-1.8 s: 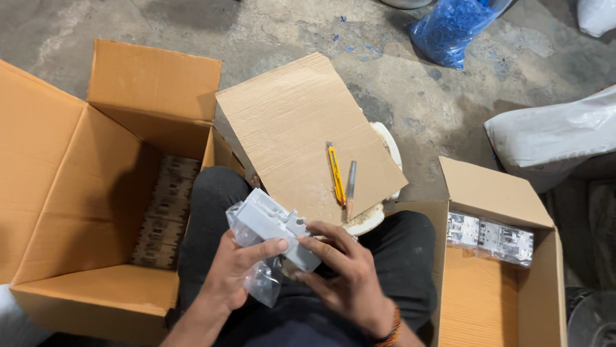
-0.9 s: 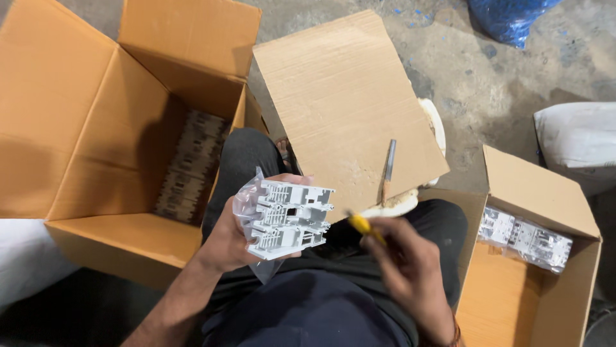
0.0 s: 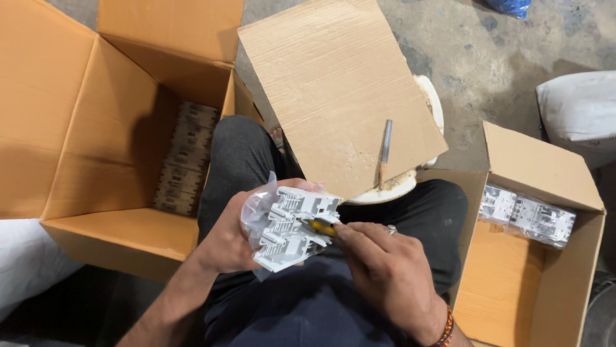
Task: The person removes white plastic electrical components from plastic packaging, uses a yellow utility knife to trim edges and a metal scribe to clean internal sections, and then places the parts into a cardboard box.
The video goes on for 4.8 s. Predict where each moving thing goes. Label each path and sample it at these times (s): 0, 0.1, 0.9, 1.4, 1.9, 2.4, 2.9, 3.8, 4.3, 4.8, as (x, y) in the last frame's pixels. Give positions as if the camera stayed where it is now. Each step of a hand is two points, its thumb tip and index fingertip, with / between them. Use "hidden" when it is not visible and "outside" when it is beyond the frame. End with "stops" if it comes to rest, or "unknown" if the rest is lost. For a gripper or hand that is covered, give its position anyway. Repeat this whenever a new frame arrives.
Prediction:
white plastic electrical housing: (295, 227) (296, 230) (303, 219) (302, 237) (306, 256) (311, 258) (312, 258) (303, 219) (312, 199) (381, 199)
clear plastic bag: (257, 212) (259, 213) (258, 207) (272, 282) (268, 285) (270, 283) (269, 283) (266, 241) (287, 230) (283, 210)
yellow utility knife: (323, 227) (327, 229) (357, 239) (355, 241) (332, 244) (334, 250) (333, 253) (369, 178) (356, 149) (356, 149)
left hand: (290, 267)/(309, 189) (291, 267)/(311, 189) (303, 264)/(315, 184) (281, 209)/(318, 217) (305, 219)/(327, 237) (312, 222)/(329, 243) (313, 223)/(329, 245) (284, 204)/(311, 205) (306, 206)/(320, 189) (263, 162)/(294, 175)
right hand: (341, 243)/(339, 229) (344, 244)/(342, 230) (365, 251)/(368, 235) (376, 257)/(366, 233) (358, 261)/(342, 238) (350, 263)/(342, 245) (353, 265)/(341, 247) (368, 194)/(373, 173) (334, 255)/(346, 212) (397, 240)/(406, 206)

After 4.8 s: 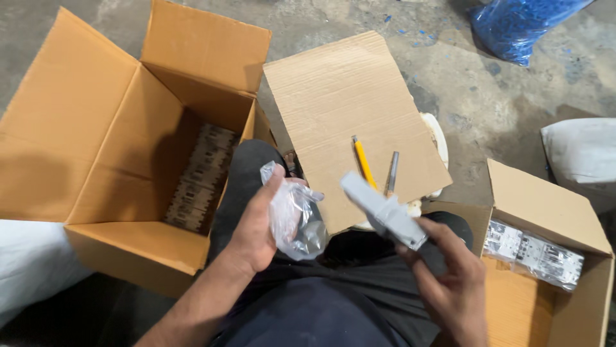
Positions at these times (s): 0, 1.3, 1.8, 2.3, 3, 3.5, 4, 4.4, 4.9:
white plastic electrical housing: (385, 212) (340, 238) (353, 256) (361, 242) (373, 234) (376, 239) (396, 258) (391, 265) (423, 261)
clear plastic bag: (295, 217) (331, 218) (298, 175) (320, 207) (322, 190) (390, 241) (396, 256) (391, 267) (423, 261)
left hand: (281, 173)/(307, 186) (330, 216)/(309, 200) (308, 202)/(309, 185) (317, 197)/(315, 186) (362, 233)/(358, 226) (375, 239)/(372, 241) (393, 278)/(406, 228) (381, 251)/(372, 223) (399, 236)/(389, 222)
right hand: (399, 251)/(408, 219) (354, 261)/(348, 238) (375, 271)/(387, 227) (395, 281)/(408, 252) (391, 259)/(398, 238) (386, 282)/(410, 220) (414, 218)/(389, 217) (397, 245)/(396, 221) (422, 262)/(414, 247)

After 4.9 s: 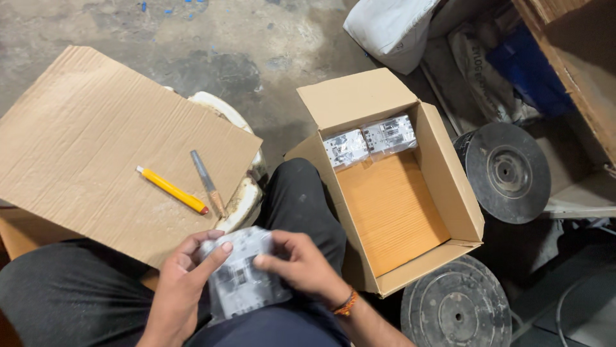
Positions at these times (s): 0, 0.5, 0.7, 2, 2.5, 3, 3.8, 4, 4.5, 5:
white plastic electrical housing: (243, 275) (398, 178) (399, 165) hidden hidden hidden (400, 176) stops
clear plastic bag: (243, 275) (398, 178) (399, 165) hidden hidden hidden (401, 178) stops
white plastic electrical housing: hidden hidden hidden (67, 232) (68, 234) outside (49, 306) (51, 304) (114, 306) (149, 281)
clear plastic bag: hidden hidden hidden (67, 232) (68, 234) outside (50, 301) (55, 298) (111, 301) (51, 299)
left hand: (228, 253)/(225, 237) (224, 274)/(219, 258) (219, 281)/(213, 265) (60, 269)/(66, 270) (71, 252)/(74, 253) outside (74, 321)/(71, 299) (71, 324)/(68, 302) (95, 330)/(99, 301) (8, 310)/(10, 309)
right hand: (261, 262)/(255, 248) (411, 178)/(408, 180) (412, 166)/(408, 170) unknown

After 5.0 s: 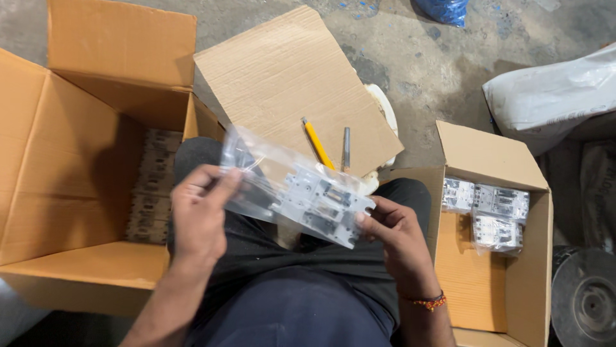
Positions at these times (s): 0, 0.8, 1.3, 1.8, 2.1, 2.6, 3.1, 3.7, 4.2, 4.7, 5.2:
white plastic electrical housing: (324, 205) (313, 205) (307, 207) (285, 210) (283, 193) (324, 159) (334, 157) (332, 152) stops
clear plastic bag: (274, 181) (252, 197) (230, 198) (234, 190) (252, 170) (333, 132) (350, 126) (348, 124) (347, 117) stops
metal file with wooden handle: (346, 152) (346, 152) (346, 152) (346, 152) (346, 152) (354, 158) (339, 195) (323, 179) (327, 171) stops
left hand: (237, 175)/(239, 175) (220, 168)/(233, 164) (216, 197)/(223, 179) (261, 199)/(252, 179) (284, 196)/(279, 183) (323, 152)/(317, 144) (349, 158)/(329, 139) (339, 150)/(330, 131) (335, 143)/(326, 132) (334, 142)/(327, 132) (338, 147)/(327, 133)
right hand: (359, 217)/(352, 207) (352, 213)/(337, 202) (343, 215)/(323, 205) (320, 216)/(308, 204) (330, 193)/(325, 185) (359, 171)/(363, 178) (351, 209)/(349, 228) (336, 180)/(336, 203) (334, 169)/(336, 193) stops

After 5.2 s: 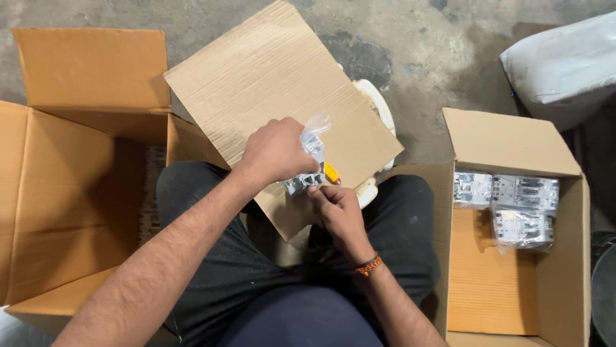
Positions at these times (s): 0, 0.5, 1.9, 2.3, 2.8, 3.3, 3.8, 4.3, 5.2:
white plastic electrical housing: (307, 173) (302, 177) (287, 196) (295, 191) (295, 185) (299, 184) (301, 180) (301, 180) (295, 186)
clear plastic bag: (314, 137) (309, 136) (302, 173) (313, 156) (305, 144) stops
metal file with wooden handle: (313, 187) (318, 227) (303, 201) (345, 218) (306, 215) (310, 197) (307, 192) (307, 193) (303, 187)
left hand: (311, 169)/(300, 154) (310, 174)/(297, 155) (302, 196)/(298, 166) (309, 183)/(297, 164) (314, 179)/(289, 157) (313, 178)/(291, 159) (309, 172)/(292, 158) stops
right hand: (313, 190)/(317, 214) (327, 237)/(338, 261) (307, 214)/(311, 203) (350, 225)/(341, 241) (317, 230)/(322, 252) (313, 201)/(316, 225) (311, 198)/(316, 221) (314, 203)/(319, 225) (304, 190)/(311, 213)

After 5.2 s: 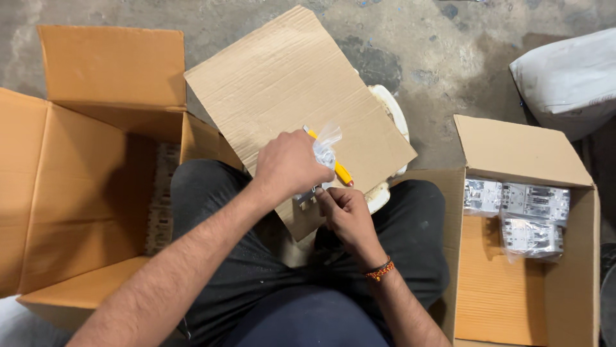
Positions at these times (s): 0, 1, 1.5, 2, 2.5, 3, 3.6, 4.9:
white plastic electrical housing: (311, 188) (279, 228) (276, 259) (243, 253) (220, 265) (225, 276) (234, 292) (243, 288)
clear plastic bag: (326, 146) (236, 196) (227, 223) (223, 290) (206, 326) (186, 276) (192, 286) (205, 276)
yellow utility knife: (339, 169) (339, 169) (339, 169) (339, 169) (311, 146) (303, 259) (290, 264) (310, 268)
metal file with wooden handle: (320, 190) (350, 180) (314, 199) stops
left hand: (324, 174)/(306, 159) (279, 217)/(281, 209) (255, 221)/(260, 221) (245, 273)/(256, 245) (235, 314)/(237, 254) (243, 322)/(242, 243) (248, 335)/(250, 262) (258, 328)/(260, 249)
right hand: (319, 193)/(324, 216) (361, 187)/(365, 185) (311, 263)/(304, 244) (271, 306)/(263, 274) (306, 167)/(314, 161) (295, 296)/(287, 277) (286, 301)/(273, 282) (300, 300)/(293, 281)

